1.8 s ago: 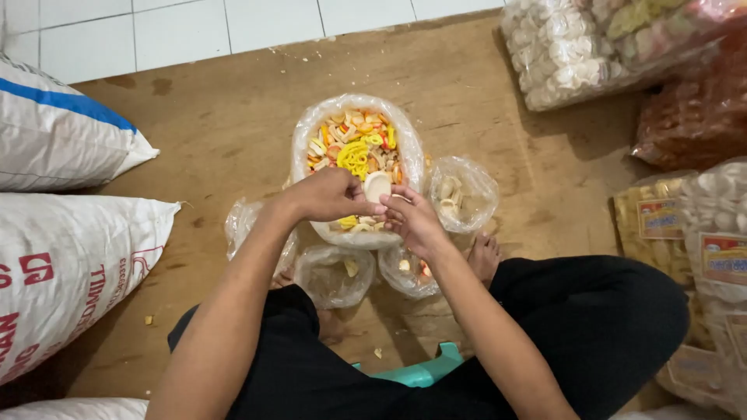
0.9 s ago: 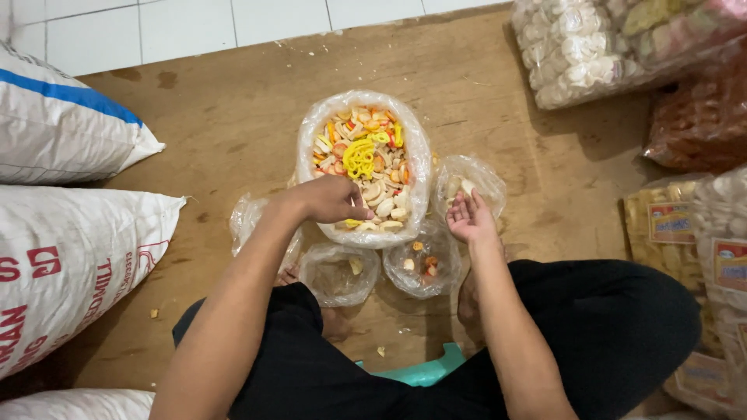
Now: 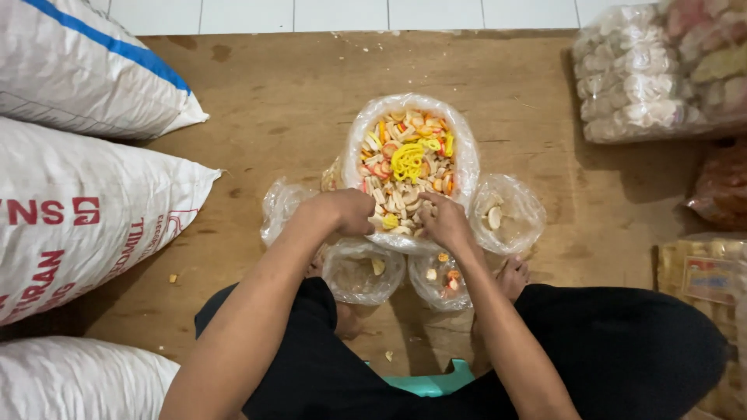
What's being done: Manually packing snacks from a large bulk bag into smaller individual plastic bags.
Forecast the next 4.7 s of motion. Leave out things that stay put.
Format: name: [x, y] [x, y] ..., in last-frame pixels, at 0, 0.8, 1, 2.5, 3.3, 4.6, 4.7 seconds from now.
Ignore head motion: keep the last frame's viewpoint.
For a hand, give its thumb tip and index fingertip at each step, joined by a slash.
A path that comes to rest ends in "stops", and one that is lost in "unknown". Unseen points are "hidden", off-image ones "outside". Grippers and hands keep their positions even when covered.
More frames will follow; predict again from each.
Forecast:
oval white cracker: hidden [418, 199] [416, 199] [514, 206] [505, 218] stops
left hand: [371, 237]/[365, 226] [371, 236]/[367, 223] [392, 226]/[403, 184] [427, 208]/[428, 190] [392, 204]/[388, 187] [405, 215]/[416, 184] [403, 215]/[416, 184]
right hand: [413, 222]/[410, 203] [421, 214]/[421, 207] [427, 212]/[428, 204] [506, 215]/[504, 216] [429, 227]/[418, 210] [419, 221]/[423, 205] [419, 222]/[422, 201]

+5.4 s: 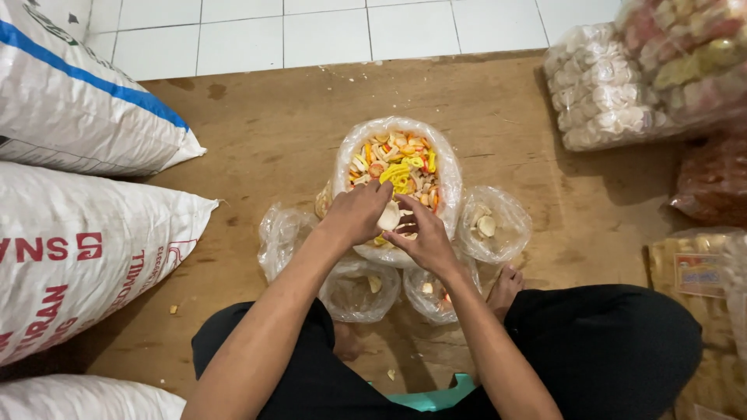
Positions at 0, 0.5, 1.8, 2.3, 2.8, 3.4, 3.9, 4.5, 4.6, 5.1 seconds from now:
round white cracker: [389, 216] [390, 217] [486, 226] [486, 226] [486, 226] [486, 226] hidden hidden hidden hidden
round white cracker: hidden hidden hidden hidden [407, 211] [410, 214] [503, 212] [485, 226] stops
left hand: [376, 231]/[387, 192] [378, 236]/[392, 197] [372, 229]/[391, 201] [361, 229]/[376, 205] [379, 227]/[395, 193] [400, 229]/[415, 199] [367, 239]/[381, 219] [377, 252]/[383, 242] stops
right hand: [387, 237]/[399, 194] [385, 236]/[394, 197] [418, 224]/[417, 211] [412, 240]/[414, 235] [413, 210]/[417, 207] [422, 212]/[422, 207] [507, 217]/[505, 220] [412, 238]/[407, 225] [407, 240]/[403, 227] [422, 233]/[417, 221]

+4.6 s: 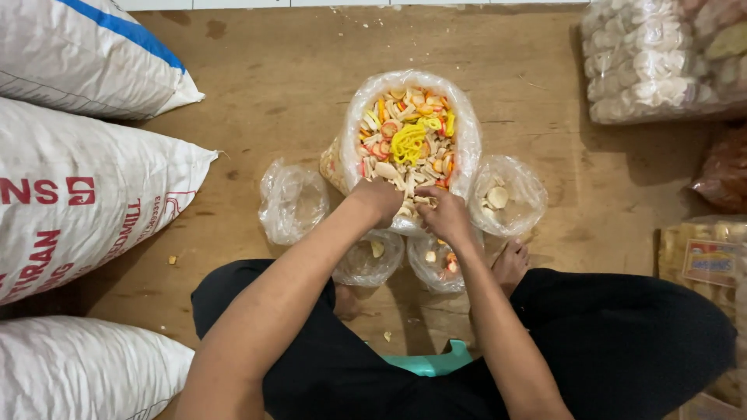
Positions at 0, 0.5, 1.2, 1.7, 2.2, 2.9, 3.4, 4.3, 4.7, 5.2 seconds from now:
left hand: [384, 217]/[390, 207] [388, 219]/[392, 208] [380, 200]/[382, 184] [384, 210]/[404, 193] [391, 201]/[405, 193] [392, 194]/[389, 196] [397, 188]/[401, 187] [402, 209]/[415, 203] [411, 227]/[417, 224] [411, 197]/[428, 177]
right hand: [418, 206]/[414, 193] [434, 200]/[430, 187] [431, 204]/[433, 202] [426, 204]/[426, 203] [424, 200]/[424, 200] [439, 181]/[440, 166] [518, 182]/[547, 173] [515, 179]/[530, 162] [508, 182]/[531, 162] [442, 184]/[444, 162]

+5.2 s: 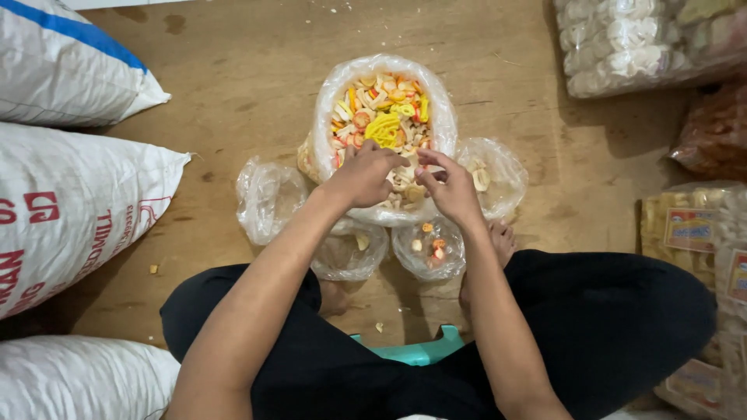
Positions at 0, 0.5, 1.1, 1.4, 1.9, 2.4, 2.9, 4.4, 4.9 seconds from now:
pale cream cracker: [405, 174] [401, 172] [487, 162] hidden hidden hidden hidden hidden hidden
round tan cracker: [413, 194] [413, 194] [413, 194] [413, 194] [410, 180] [408, 165] [406, 167] [474, 181] hidden
left hand: [387, 187]/[404, 165] [390, 187]/[408, 161] [381, 180]/[393, 142] [383, 181]/[391, 146] [373, 165]/[378, 137] [392, 175]/[396, 146] [402, 184]/[408, 156] [385, 177]/[392, 157] [368, 166]/[377, 153]
right hand: [418, 171]/[419, 149] [417, 163]/[417, 156] [491, 169]/[493, 168] [484, 169]/[500, 156] [412, 195]/[418, 181] [414, 168]/[420, 160] [414, 167]/[418, 154] [482, 169]/[506, 163] [403, 164]/[397, 153]

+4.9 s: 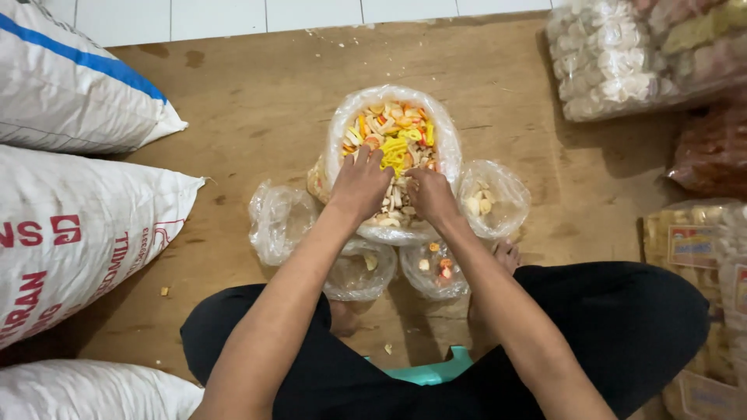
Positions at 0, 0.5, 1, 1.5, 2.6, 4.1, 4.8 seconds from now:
left hand: [378, 187]/[387, 175] [393, 176]/[413, 140] [392, 205]/[420, 146] [410, 241]/[404, 170] [404, 250]/[374, 198] [407, 243]/[382, 186] [414, 225]/[414, 199]
right hand: [410, 186]/[404, 175] [421, 194]/[414, 187] [444, 207]/[440, 200] [501, 197]/[494, 187] [414, 214]/[404, 214] [414, 198]/[410, 185] [430, 209]/[422, 209]

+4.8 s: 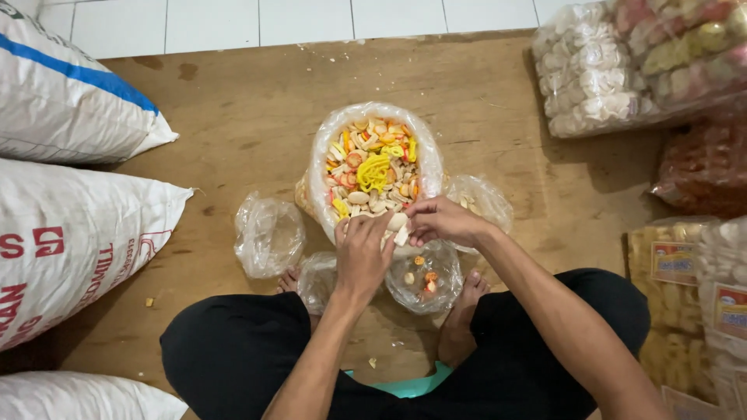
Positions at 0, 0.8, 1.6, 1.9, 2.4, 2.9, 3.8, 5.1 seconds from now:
small white cracker: [398, 223] [389, 223] [469, 201] hidden hidden hidden hidden hidden
left hand: [393, 240]/[393, 214] [380, 237]/[381, 232] [394, 232]/[385, 205] [399, 228]/[390, 203] [374, 241]/[369, 214] [368, 245]/[366, 222] [376, 215]/[371, 205] [362, 243]/[336, 214]
right hand: [408, 225]/[400, 225] [399, 227]/[385, 204] [477, 206]/[474, 200] [494, 207]/[487, 192] [402, 209]/[393, 194] [385, 234]/[379, 227] [394, 207]/[392, 191] [415, 209]/[407, 200]

